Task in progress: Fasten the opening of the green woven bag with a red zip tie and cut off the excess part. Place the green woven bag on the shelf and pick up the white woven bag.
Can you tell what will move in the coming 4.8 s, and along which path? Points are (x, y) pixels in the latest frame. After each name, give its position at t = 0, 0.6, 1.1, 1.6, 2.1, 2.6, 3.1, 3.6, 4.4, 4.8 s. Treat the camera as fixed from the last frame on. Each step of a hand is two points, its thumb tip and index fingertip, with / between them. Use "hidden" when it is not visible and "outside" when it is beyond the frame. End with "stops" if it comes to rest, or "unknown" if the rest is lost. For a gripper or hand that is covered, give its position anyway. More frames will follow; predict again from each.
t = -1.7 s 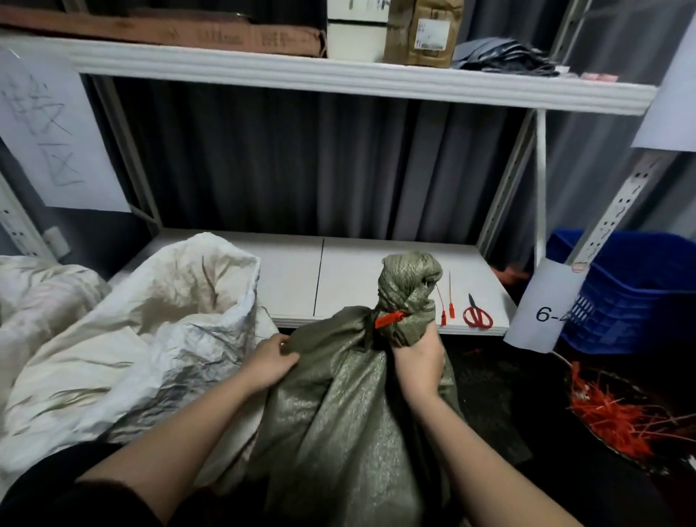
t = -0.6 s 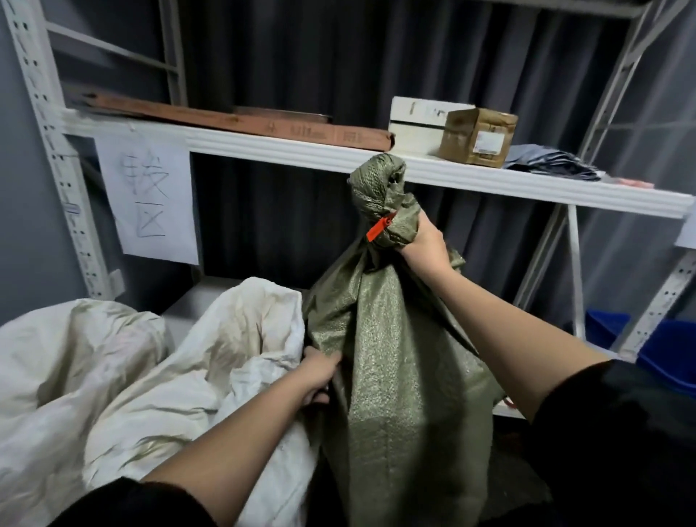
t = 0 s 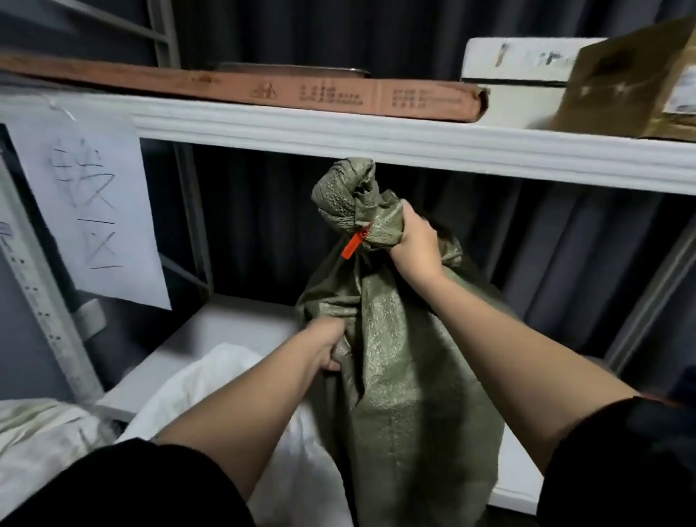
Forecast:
green woven bag: (408, 369) (297, 342) (311, 339) (301, 324) (272, 301) (239, 294) (241, 294) (235, 299) (90, 407) (90, 407)
white woven bag with red print: (256, 435) (256, 435) (256, 435) (256, 435) (256, 435) (256, 435) (256, 435) (256, 435) outside outside
left hand: (348, 334)/(354, 333) (276, 295)/(250, 316) (313, 342)/(276, 290) (298, 289)/(273, 265) (219, 301)/(227, 300) (164, 312)/(170, 309) (232, 330)/(243, 292) (209, 333)/(219, 292) (71, 524)/(54, 452) outside
right hand: (388, 241)/(385, 219) (291, 263)/(313, 236) (331, 298)/(365, 279) (320, 306)/(365, 316) (279, 304)/(326, 306) (249, 320)/(277, 327) (253, 311)/(271, 312) (244, 340)/(262, 327) (146, 498)/(256, 408) outside/(284, 447)

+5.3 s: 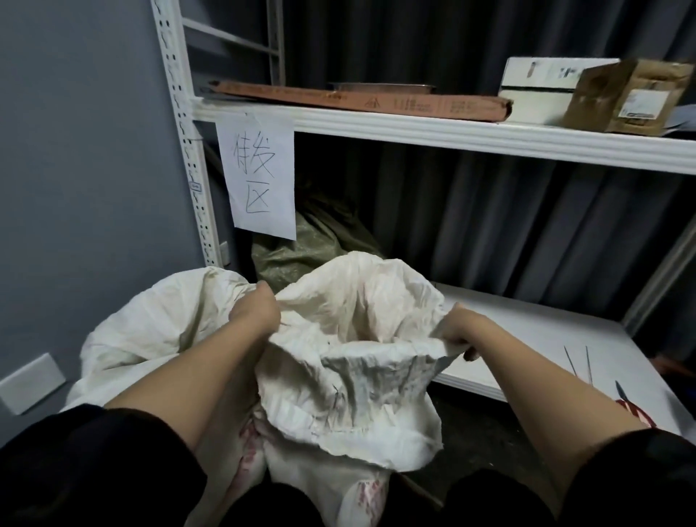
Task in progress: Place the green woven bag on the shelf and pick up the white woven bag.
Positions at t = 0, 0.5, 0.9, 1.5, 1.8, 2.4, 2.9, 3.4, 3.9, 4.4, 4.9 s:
white woven bag with red print: (348, 391) (347, 392) (357, 384) (351, 375) (353, 379) (361, 367) (378, 348) (342, 342) (367, 336) (379, 326) (364, 327)
left hand: (267, 311)/(261, 294) (299, 277)/(288, 274) (318, 353)/(311, 361) (316, 198)/(319, 203) (297, 194)/(302, 193) (344, 252)/(337, 240) (414, 258)/(371, 223) (276, 208)/(294, 194) (374, 250)/(392, 159) (395, 201)/(399, 201) (378, 137)/(372, 124)
right hand: (442, 351)/(457, 324) (339, 326)/(339, 310) (335, 264)/(352, 255) (336, 293)/(332, 294) (387, 235)/(372, 248) (403, 218)/(395, 215) (440, 88)/(433, 101) (411, 192)/(415, 160) (434, 155)/(429, 158) (456, 114)/(462, 127) (418, 183)/(433, 164)

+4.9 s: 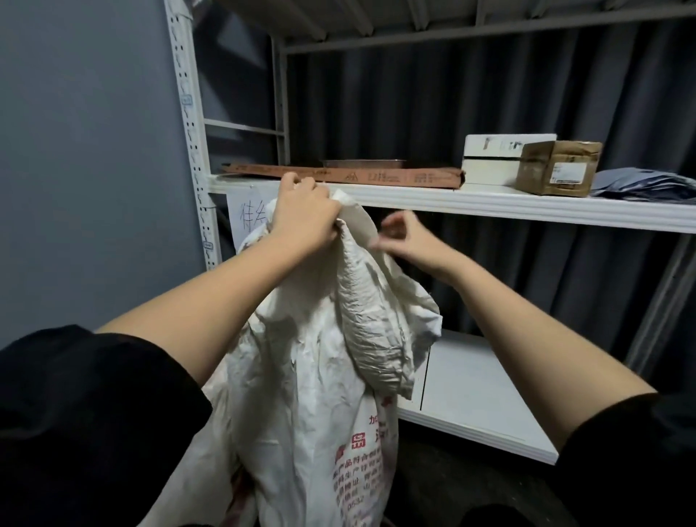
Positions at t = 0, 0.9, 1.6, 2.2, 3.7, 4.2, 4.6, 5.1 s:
white woven bag with red print: (326, 364) (343, 337) (333, 346) (356, 337) (338, 320) (336, 313) (329, 318) (321, 322)
left hand: (333, 215)/(331, 205) (329, 204)/(319, 177) (333, 194)/(318, 178) (336, 279)/(337, 276) (298, 254)/(311, 258) (347, 282)/(313, 261) (306, 278)/(306, 276) (269, 253)/(288, 266)
right hand: (366, 247)/(382, 231) (438, 155)/(428, 162) (354, 200)/(358, 180) (406, 145)/(406, 150) (368, 151)/(355, 153) (348, 103)/(349, 121) (318, 119)/(333, 112) (352, 204)/(362, 220)

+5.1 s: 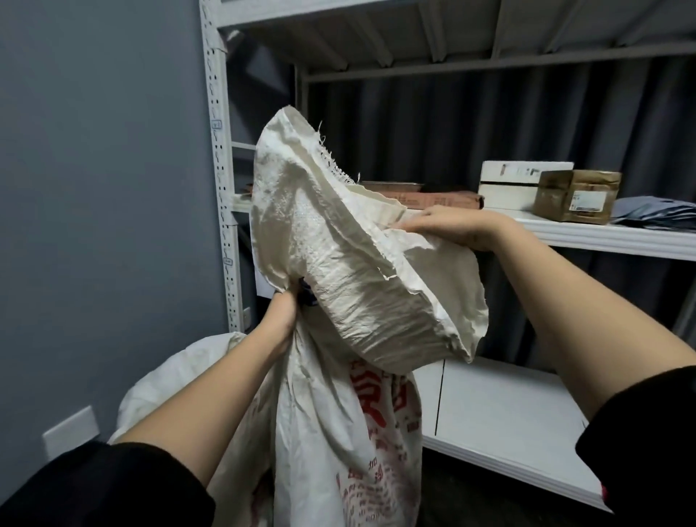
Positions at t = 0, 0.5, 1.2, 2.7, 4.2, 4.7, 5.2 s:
white woven bag with red print: (348, 342) (360, 344) (360, 350) (370, 341) (366, 345) (367, 356) (380, 377)
left hand: (298, 272)/(314, 285) (325, 295)/(325, 295) (308, 283)/(305, 285) (382, 302)/(370, 313) (378, 297)/(378, 307) (388, 288)/(391, 309) (400, 361)/(371, 334)
right hand: (385, 229)/(390, 243) (401, 166)/(413, 187) (374, 276)/(380, 250) (411, 143)/(400, 152) (352, 210)/(345, 221) (352, 330)/(352, 302) (359, 313)/(355, 324)

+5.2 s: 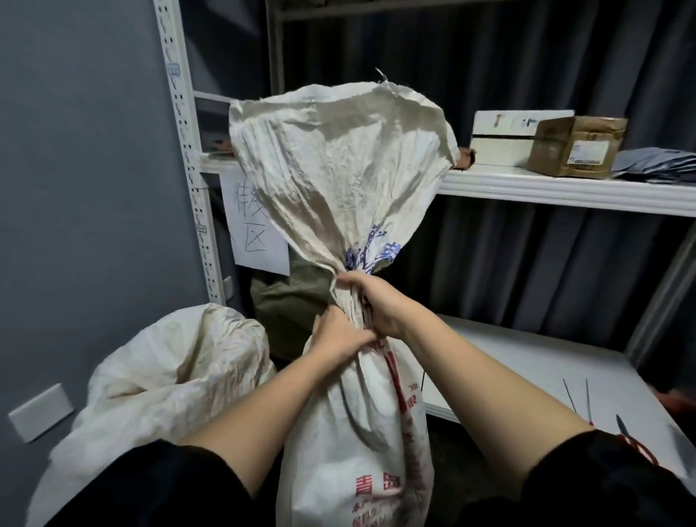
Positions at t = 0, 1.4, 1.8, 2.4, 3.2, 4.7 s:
white woven bag with red print: (359, 348) (349, 426) (340, 428) (331, 421) (351, 433) (362, 428)
left hand: (380, 331)/(351, 303) (360, 342)/(351, 302) (365, 335)/(345, 316) (336, 325)/(331, 338) (345, 347)/(350, 325) (398, 331)/(396, 358)
right hand: (334, 282)/(331, 293) (389, 342)/(381, 344) (372, 337)/(374, 315) (363, 356)/(341, 326) (391, 349)/(390, 335) (392, 358)/(378, 297)

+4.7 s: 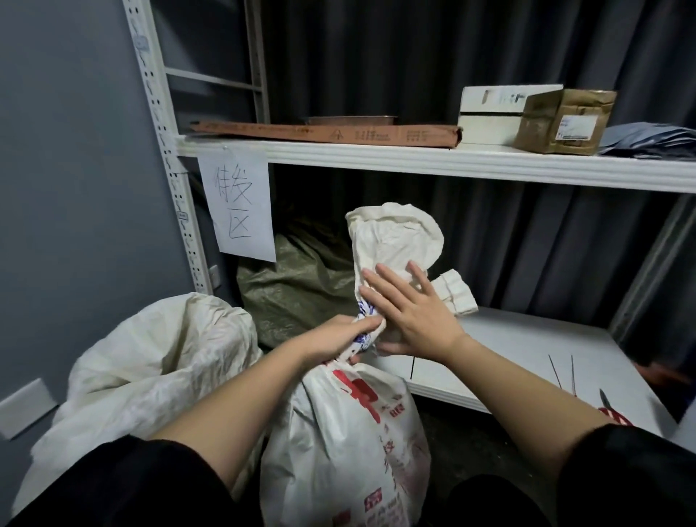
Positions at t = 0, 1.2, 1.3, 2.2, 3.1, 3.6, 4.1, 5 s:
white woven bag with red print: (348, 413) (330, 418) (327, 419) (329, 421) (348, 428) (347, 412) (349, 408) (342, 411)
left hand: (384, 315)/(382, 342) (363, 342)/(379, 296) (372, 340)/(370, 296) (347, 306)/(351, 314) (334, 347)/(323, 335) (348, 329)/(346, 323) (376, 352)/(366, 332) (348, 335)/(343, 323)
right hand: (379, 342)/(363, 282) (375, 345)/(371, 321) (373, 346)/(363, 318) (374, 345)/(344, 302) (385, 319)/(388, 300) (358, 342)/(379, 322) (343, 349)/(349, 317) (327, 367)/(349, 316)

